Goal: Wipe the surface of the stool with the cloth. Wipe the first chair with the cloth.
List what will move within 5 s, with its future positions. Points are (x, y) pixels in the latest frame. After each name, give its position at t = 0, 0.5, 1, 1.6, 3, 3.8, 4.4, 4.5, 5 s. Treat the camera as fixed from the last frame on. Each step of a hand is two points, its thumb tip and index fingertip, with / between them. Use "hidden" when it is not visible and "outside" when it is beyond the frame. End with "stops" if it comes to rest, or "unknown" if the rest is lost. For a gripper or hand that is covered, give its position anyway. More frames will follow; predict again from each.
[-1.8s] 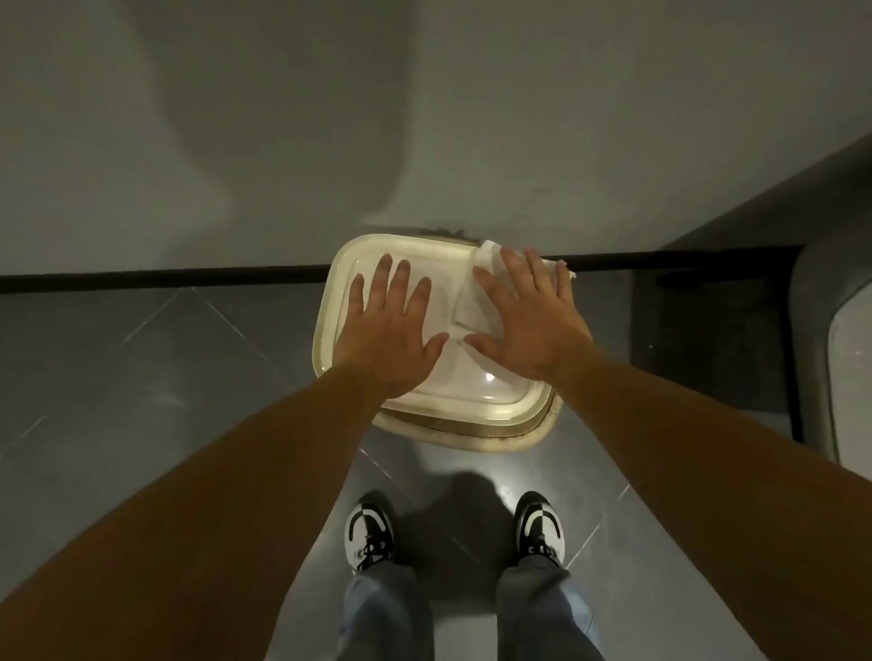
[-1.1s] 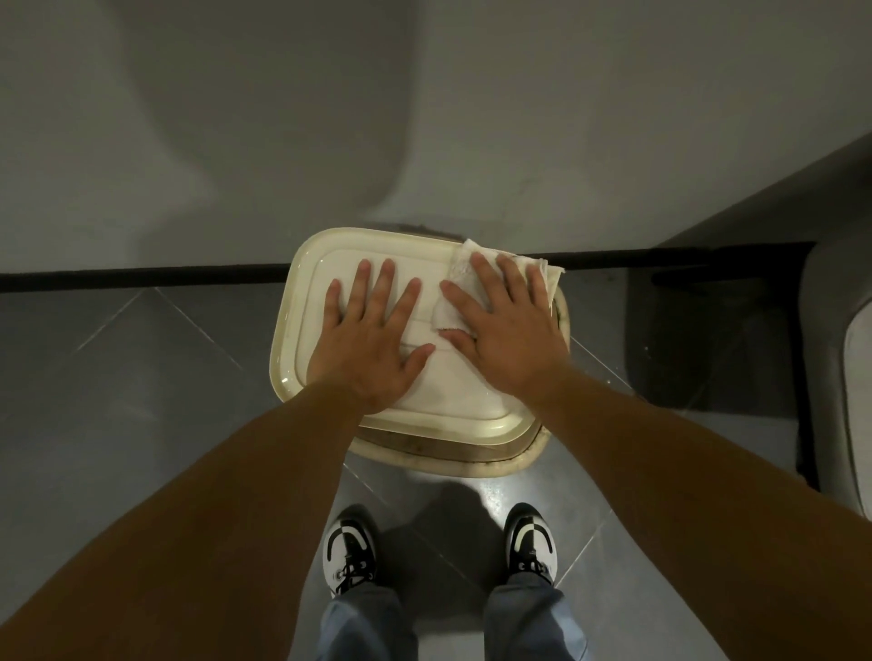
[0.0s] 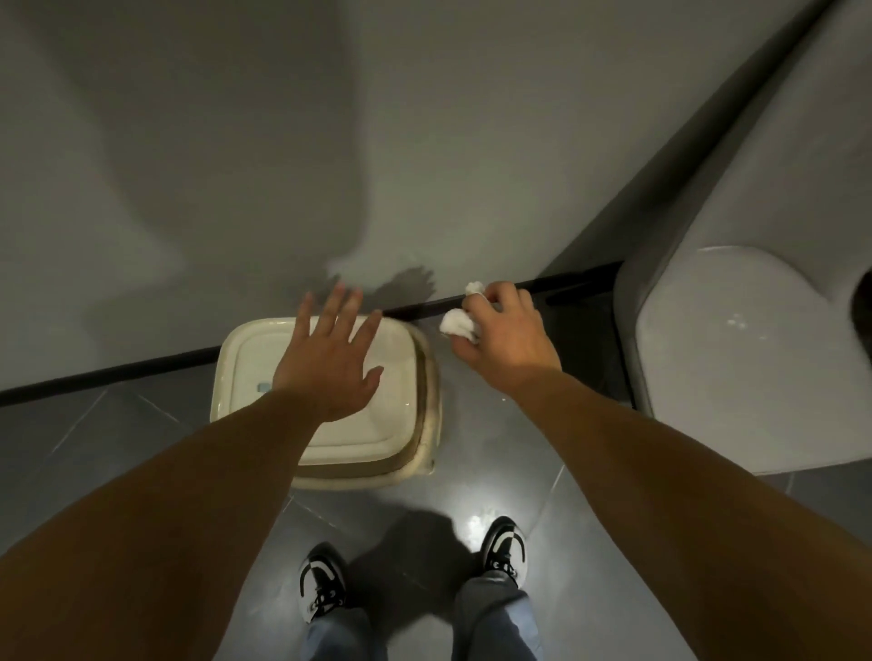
white cloth: (466, 316) (818, 289) outside outside (705, 284) (698, 282) (687, 282) (684, 285) (713, 287)
left hand: (385, 362)/(374, 308) (702, 342)/(702, 262) (859, 332)/(853, 258) (857, 342)/(815, 287) (661, 300)/(616, 288) (654, 288)/(642, 278) (658, 283)/(639, 275) (666, 283)/(641, 276) (685, 266)/(652, 246)
right hand: (457, 336)/(470, 309) (812, 313)/(825, 287) outside outside (683, 292)/(693, 265) (687, 303)/(665, 276) (676, 296)/(664, 274) (665, 303)/(660, 276) (707, 306)/(691, 278)

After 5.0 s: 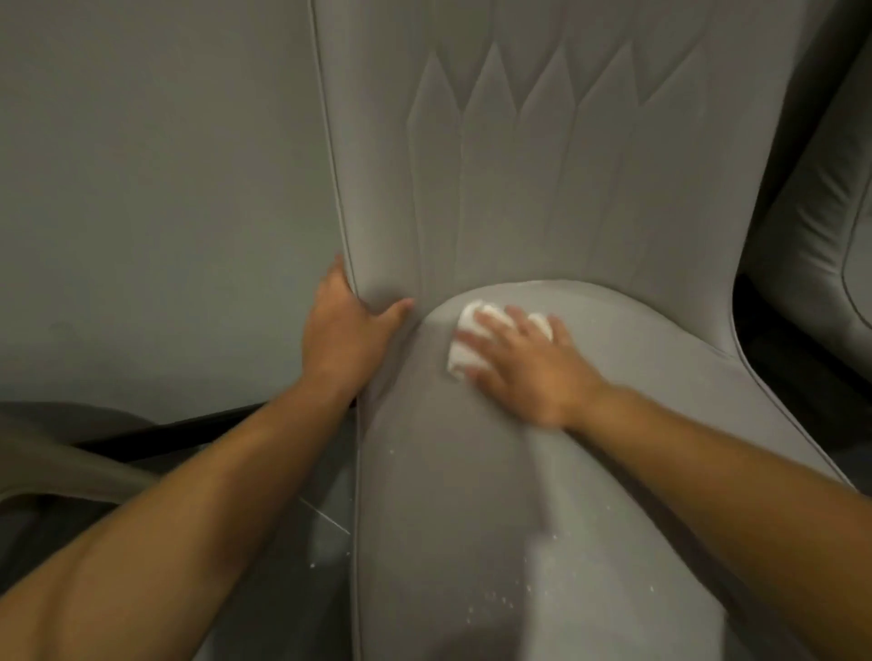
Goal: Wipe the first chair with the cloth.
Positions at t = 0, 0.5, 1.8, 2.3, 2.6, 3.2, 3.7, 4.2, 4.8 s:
white cloth: (490, 335) (490, 328) (583, 349) (396, 493) (381, 439) (563, 392) (630, 557) (733, 461) (692, 361)
left hand: (410, 295)/(364, 272) (404, 280)/(355, 277) (395, 280)/(351, 287) (401, 286)/(361, 268) (401, 285)/(360, 269) (406, 319)/(369, 320) (412, 355)/(384, 367) (402, 369)/(368, 389) (411, 338)/(346, 332)
right hand: (472, 363)/(461, 325) (469, 351)/(458, 324) (534, 367)/(549, 326) (349, 589)/(349, 481) (320, 511)/(333, 429) (519, 420)/(527, 371) (600, 638)/(578, 523) (664, 483)/(691, 420) (639, 380)/(654, 339)

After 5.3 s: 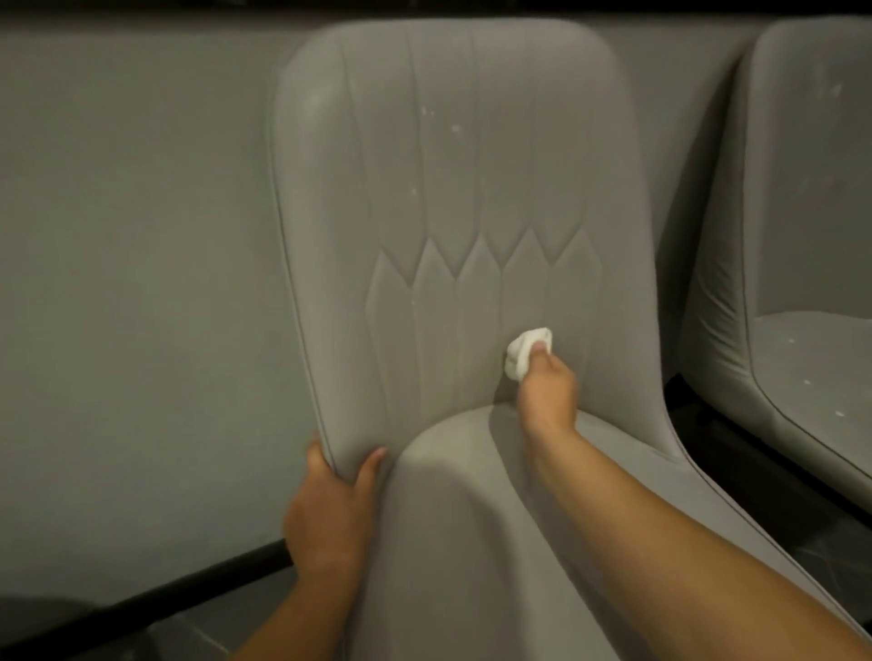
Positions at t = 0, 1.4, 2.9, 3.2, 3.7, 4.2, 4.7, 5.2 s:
white cloth: (529, 353) (296, 164) (346, 106) (605, 70) (417, 206) (451, 104) (407, 337) (413, 177)
left hand: (378, 445)/(327, 443) (300, 361)/(271, 357) (333, 286)/(306, 305) (331, 286)/(307, 309) (325, 282)/(307, 308) stops
right hand: (541, 341)/(516, 352) (282, 206)/(262, 166) (345, 157)/(315, 101) (572, 98)/(593, 47) (392, 259)/(387, 207) (407, 150)/(426, 90) (379, 366)/(400, 321) (381, 215)/(403, 160)

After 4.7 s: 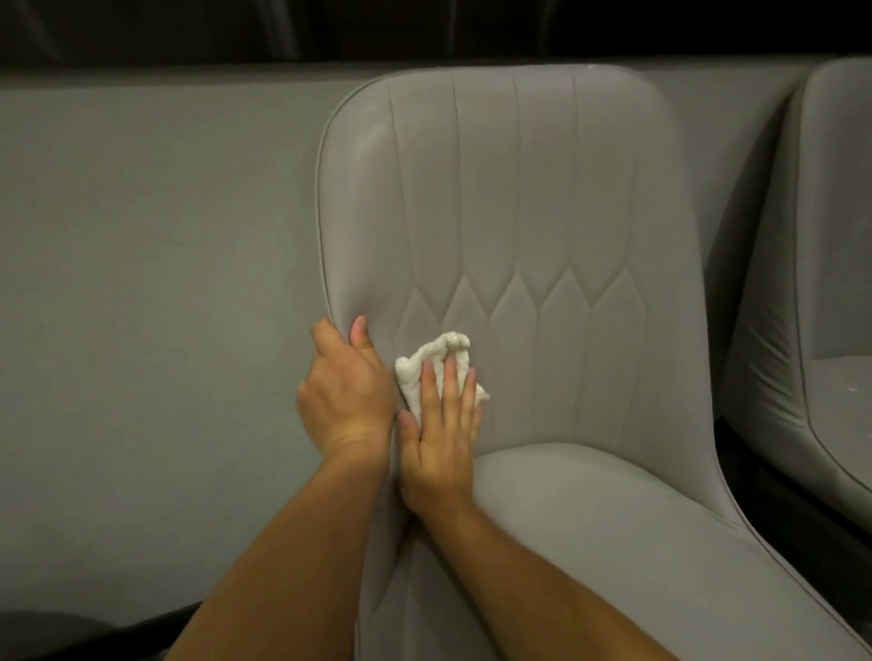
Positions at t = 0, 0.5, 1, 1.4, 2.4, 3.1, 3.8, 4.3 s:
white cloth: (439, 373) (452, 216) (444, 379) (517, 172) (563, 216) (585, 377) (656, 282) (660, 411)
left hand: (356, 319)/(337, 340) (356, 320)/(337, 340) (356, 318)/(337, 338) (354, 319)/(336, 342) (349, 320)/(328, 341) (350, 321)/(328, 344) (353, 320)/(332, 347) (349, 322)/(318, 341)
right hand: (410, 403)/(432, 357) (418, 251)/(442, 199) (414, 400)/(431, 353) (471, 214)/(511, 149) (561, 266)/(563, 194) (590, 411)/(576, 359) (653, 332)/(653, 276) (676, 463)/(649, 415)

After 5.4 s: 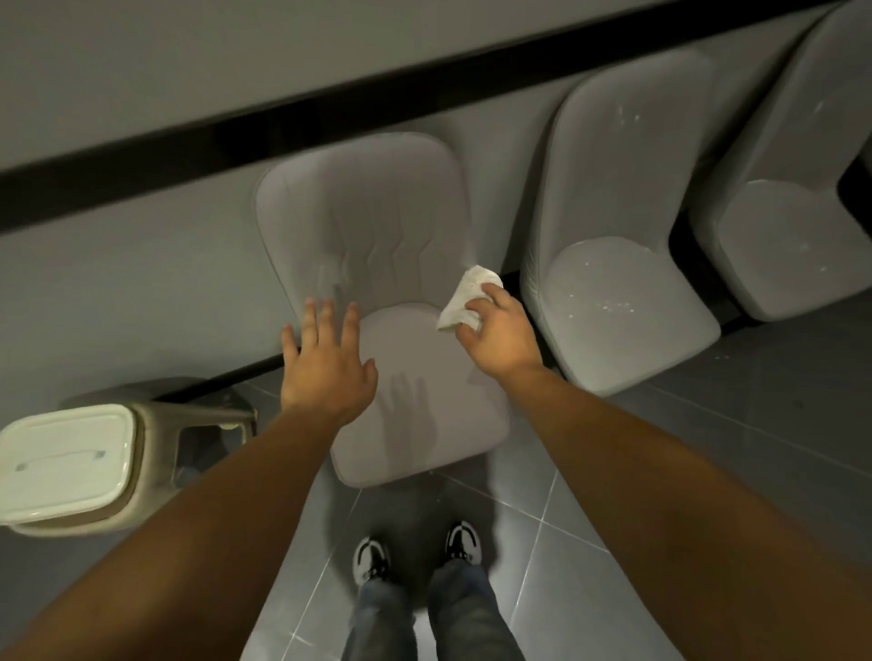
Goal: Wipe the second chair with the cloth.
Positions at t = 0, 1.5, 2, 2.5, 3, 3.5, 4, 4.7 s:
white cloth: (469, 298) (825, 230) (829, 217) (784, 231) (740, 266) (615, 281) (576, 273) (565, 271)
left hand: (371, 359)/(346, 303) (779, 258)/(742, 215) (726, 262)/(686, 236) (685, 299)/(638, 283) (687, 337)/(639, 332) (585, 332)/(551, 328) (542, 283)/(512, 291) (537, 284)/(515, 287)
right hand: (463, 327)/(469, 308) (828, 258)/(814, 247) (836, 241)/(823, 231) (799, 251)/(784, 243) (756, 279)/(737, 272) (625, 295)/(610, 281) (571, 289)/(560, 265) (559, 287)/(546, 272)

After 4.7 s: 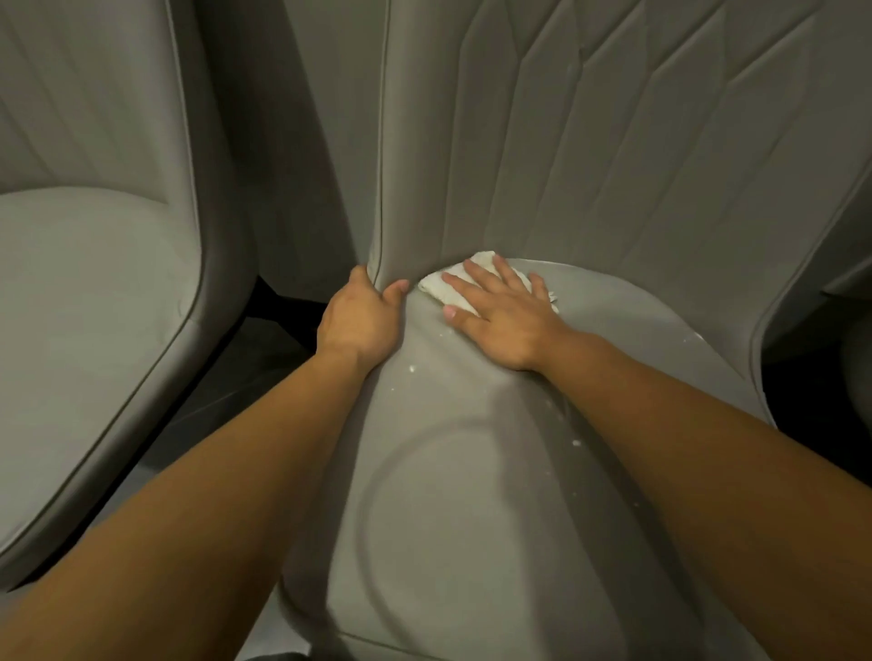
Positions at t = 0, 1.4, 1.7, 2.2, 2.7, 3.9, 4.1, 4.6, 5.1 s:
white cloth: (480, 286) (616, 502) (594, 344) (580, 284) (503, 267) (645, 312) (631, 306) (548, 275) (702, 359)
left hand: (400, 277)/(369, 274) (408, 283)/(363, 274) (447, 306)/(427, 228) (508, 333)/(443, 279) (504, 329)/(449, 281) (500, 329)/(448, 282) (499, 329)/(448, 281) (501, 332)/(449, 284) (495, 333)/(443, 287)
right hand: (446, 307)/(445, 273) (541, 587)/(570, 449) (527, 358)/(558, 307) (524, 289)/(547, 256) (459, 278)/(460, 255) (562, 293)/(611, 271) (559, 279)/(578, 264) (482, 286)/(496, 258) (641, 358)/(674, 324)

